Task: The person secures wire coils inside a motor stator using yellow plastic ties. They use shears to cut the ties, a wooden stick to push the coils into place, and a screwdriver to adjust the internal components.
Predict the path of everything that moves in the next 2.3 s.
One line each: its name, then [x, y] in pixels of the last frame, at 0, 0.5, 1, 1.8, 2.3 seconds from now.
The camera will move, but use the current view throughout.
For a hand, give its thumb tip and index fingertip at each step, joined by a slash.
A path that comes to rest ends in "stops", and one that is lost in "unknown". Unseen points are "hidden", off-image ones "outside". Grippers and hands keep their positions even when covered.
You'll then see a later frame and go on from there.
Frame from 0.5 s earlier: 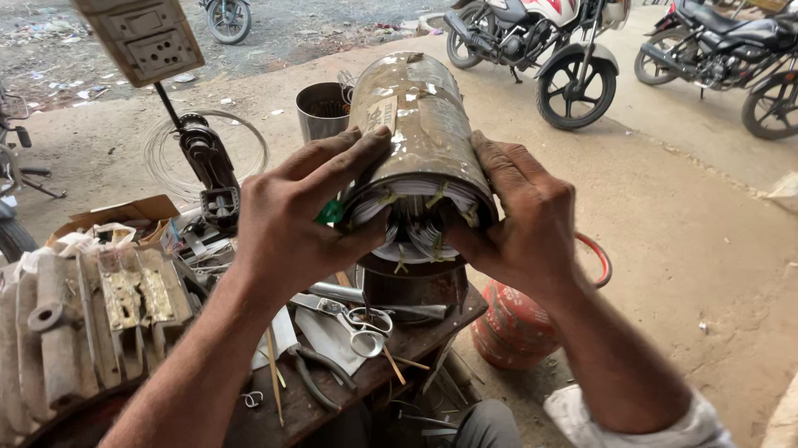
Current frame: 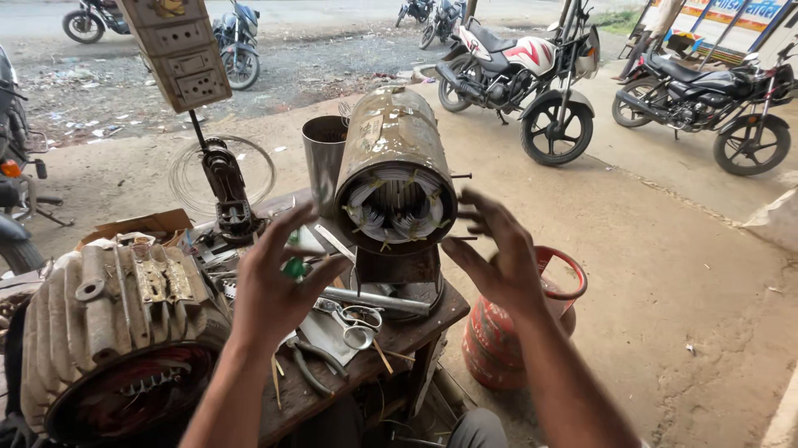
left hand: [345, 268]/[310, 209] [357, 298]/[311, 254] [387, 229]/[326, 183] [359, 323]/[339, 282] outside
right hand: [447, 243]/[466, 196] [453, 318]/[455, 304] [418, 248]/[411, 227] [437, 332]/[433, 311] outside

